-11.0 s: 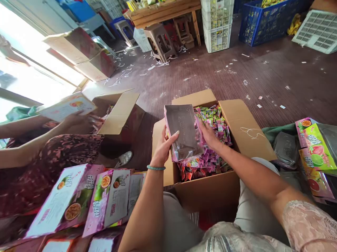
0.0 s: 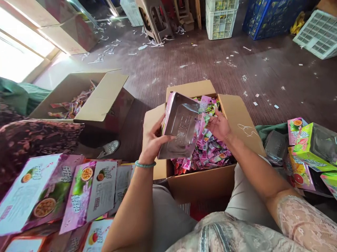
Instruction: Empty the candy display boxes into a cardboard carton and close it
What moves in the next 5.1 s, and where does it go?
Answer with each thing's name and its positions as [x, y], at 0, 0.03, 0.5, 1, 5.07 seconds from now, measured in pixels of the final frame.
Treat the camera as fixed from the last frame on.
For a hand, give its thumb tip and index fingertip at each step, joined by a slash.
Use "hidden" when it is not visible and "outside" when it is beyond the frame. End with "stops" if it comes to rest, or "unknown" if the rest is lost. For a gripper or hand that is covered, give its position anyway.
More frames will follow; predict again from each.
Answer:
pink passion fruit candy display box: [181, 126] [180, 126] [166, 120] hidden hidden
left hand: [176, 137]/[169, 116] [175, 136]/[168, 116] [161, 126]/[157, 118] unknown
right hand: [211, 106]/[202, 118] [209, 108]/[203, 120] [192, 141]/[189, 132] [191, 138]/[192, 137] unknown

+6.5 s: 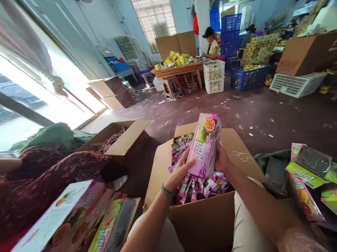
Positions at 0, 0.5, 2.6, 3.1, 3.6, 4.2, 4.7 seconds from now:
pink passion fruit candy display box: [204, 146] [196, 154] [191, 155] [190, 150] [198, 151] [202, 150] [184, 145]
left hand: [196, 158]/[194, 146] [193, 153]/[195, 146] [173, 150]/[180, 148] [175, 149]/[184, 145] [166, 144]/[179, 141] [178, 150]/[175, 143] unknown
right hand: [214, 138]/[207, 139] [203, 144]/[201, 146] [209, 139]/[211, 145] [196, 150]/[209, 136] [208, 139]/[210, 129] [210, 140]/[208, 131] [211, 134]/[208, 142]

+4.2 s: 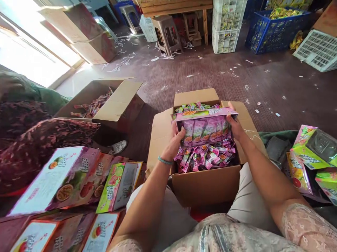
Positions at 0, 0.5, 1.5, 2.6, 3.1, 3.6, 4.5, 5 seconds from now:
pink passion fruit candy display box: [205, 126] [185, 117] [188, 118] [190, 117] [190, 114] [188, 115] [203, 119] [189, 119]
right hand: [222, 117]/[217, 104] [221, 109]/[214, 118] [202, 118]/[204, 127] [202, 123]/[204, 125] [203, 118]/[204, 126] [201, 121]/[204, 125] [201, 124]/[204, 113] [200, 139]/[204, 141]

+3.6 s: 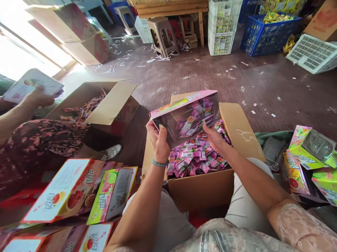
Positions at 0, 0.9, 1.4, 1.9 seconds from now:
pink passion fruit candy display box: [185, 118] [201, 121] [187, 122] [189, 128]
left hand: [158, 124]/[159, 118] [177, 125]/[181, 123] [164, 124]/[159, 115] unknown
right hand: [199, 123]/[202, 126] [199, 126]/[202, 114] [198, 141]/[202, 143] [223, 111]/[209, 113]

